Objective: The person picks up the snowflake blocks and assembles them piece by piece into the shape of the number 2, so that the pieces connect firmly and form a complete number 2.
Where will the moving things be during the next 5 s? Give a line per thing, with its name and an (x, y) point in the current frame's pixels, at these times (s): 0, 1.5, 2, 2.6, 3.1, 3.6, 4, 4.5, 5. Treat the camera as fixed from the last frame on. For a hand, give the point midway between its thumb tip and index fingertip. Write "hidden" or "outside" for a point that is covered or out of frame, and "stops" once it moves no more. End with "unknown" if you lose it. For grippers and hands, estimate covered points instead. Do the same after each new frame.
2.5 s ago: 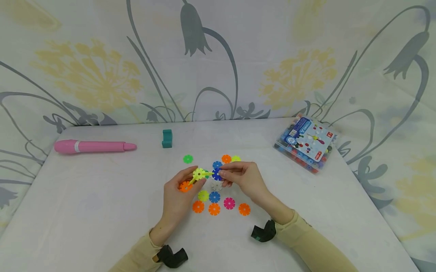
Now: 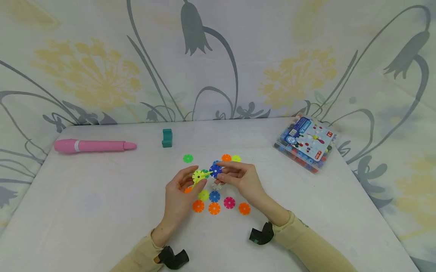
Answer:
yellow and orange snowflake block assembly: (198, 177) (193, 187) (193, 187) (194, 188) (192, 187) (193, 188) stops
dark blue snowflake block: (215, 171) (208, 178) (208, 178) (209, 179) (208, 177) (210, 179) stops
left hand: (205, 174) (211, 180) (211, 180) (211, 180) (209, 178) (211, 180) stops
right hand: (219, 171) (228, 166) (228, 173) (227, 177) (221, 174) (220, 175) stops

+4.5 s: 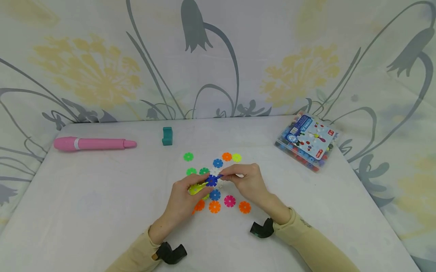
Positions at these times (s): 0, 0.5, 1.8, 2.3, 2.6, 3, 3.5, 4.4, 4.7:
dark blue snowflake block: (212, 181) (211, 179) (203, 173) (203, 174) (203, 174) (204, 173) (207, 175) stops
dark blue snowflake block: (220, 176) (219, 175) (209, 167) (208, 166) (208, 167) (209, 167) (213, 169) (217, 174) (215, 174)
light blue snowflake block: (215, 195) (215, 195) (215, 195) (214, 195) (215, 195) (218, 195) (221, 171) stops
left hand: (214, 182) (213, 181) (207, 176) (207, 175) (207, 175) (207, 175) (210, 177) stops
right hand: (223, 176) (221, 176) (219, 178) (214, 196) (215, 196) (218, 195) (224, 168) stops

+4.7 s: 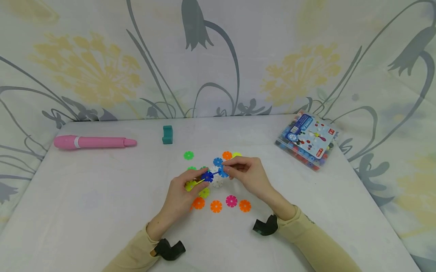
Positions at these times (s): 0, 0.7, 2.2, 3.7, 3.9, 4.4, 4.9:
yellow and orange snowflake block assembly: (191, 185) (192, 186) (198, 199) (200, 201) (202, 203) stops
dark blue snowflake block: (208, 177) (208, 177) (203, 181) (205, 182) (207, 185) stops
light blue snowflake block: (223, 172) (222, 170) (205, 163) (207, 164) (210, 166) stops
pink snowflake block: (232, 201) (232, 201) (232, 201) (223, 168) stops
left hand: (211, 177) (212, 177) (206, 168) (207, 168) (209, 170) (210, 171) (211, 174)
right hand: (226, 167) (225, 165) (222, 184) (223, 171) stops

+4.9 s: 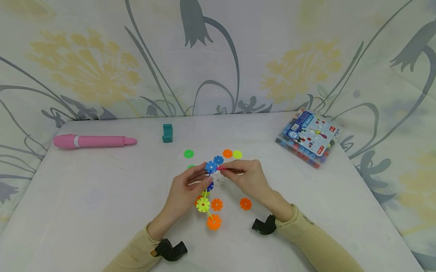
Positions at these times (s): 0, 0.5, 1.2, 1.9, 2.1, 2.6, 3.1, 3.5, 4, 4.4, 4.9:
light blue snowflake block: (211, 168) (211, 168) (209, 169) (202, 164) (200, 163) (201, 164) (200, 164) (201, 164) (202, 165) stops
pink snowflake block: (222, 168) (220, 170) (219, 170) (211, 165) (210, 164) (210, 164) (210, 164) (211, 164) (212, 164) stops
white snowflake block: (219, 181) (219, 181) (219, 181) (219, 181) (219, 181) (220, 182) (221, 170) (222, 166) stops
left hand: (211, 172) (211, 172) (210, 173) (204, 166) (203, 165) (203, 166) (203, 166) (203, 166) (204, 167) (206, 169) (207, 171)
right hand: (222, 171) (222, 172) (219, 173) (218, 181) (218, 181) (220, 182) (222, 172) (224, 163) stops

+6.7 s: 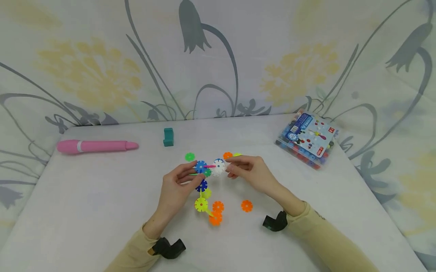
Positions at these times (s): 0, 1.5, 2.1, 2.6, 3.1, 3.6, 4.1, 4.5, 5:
orange snowflake block: (247, 206) (241, 193) (227, 160) (227, 164) stops
right hand: (229, 166) (241, 194) (230, 160) (230, 164) stops

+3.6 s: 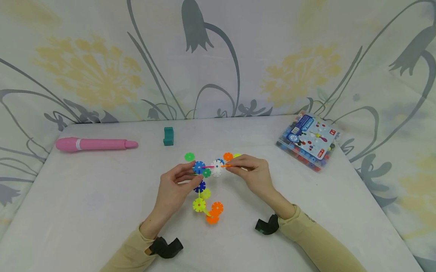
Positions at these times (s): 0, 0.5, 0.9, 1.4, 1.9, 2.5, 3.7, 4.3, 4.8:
yellow and orange snowflake block assembly: (199, 206) (201, 206) (201, 206) (197, 204) (191, 199) stops
dark blue snowflake block: (200, 186) (201, 187) (202, 187) (198, 184) (193, 181) stops
light blue snowflake block: (199, 168) (200, 169) (200, 168) (198, 165) (191, 162) (191, 162) (192, 162) stops
pink snowflake block: (209, 167) (210, 168) (210, 168) (208, 165) (201, 161) (201, 161) (203, 162) stops
white snowflake block: (217, 166) (217, 168) (217, 168) (216, 165) (210, 160) (209, 160) (210, 161) stops
orange snowflake block: (227, 166) (226, 168) (226, 168) (225, 165) (218, 160) (218, 160) (219, 161) stops
orange snowflake block: (217, 208) (217, 208) (217, 208) (217, 208) (217, 208) (217, 208) (220, 184) (229, 165) (229, 166)
left hand: (203, 170) (204, 172) (204, 172) (201, 168) (195, 165) (194, 164) (195, 165) stops
right hand: (230, 167) (229, 169) (230, 169) (229, 166) (227, 171) (217, 208) (222, 183) (231, 162) (231, 161)

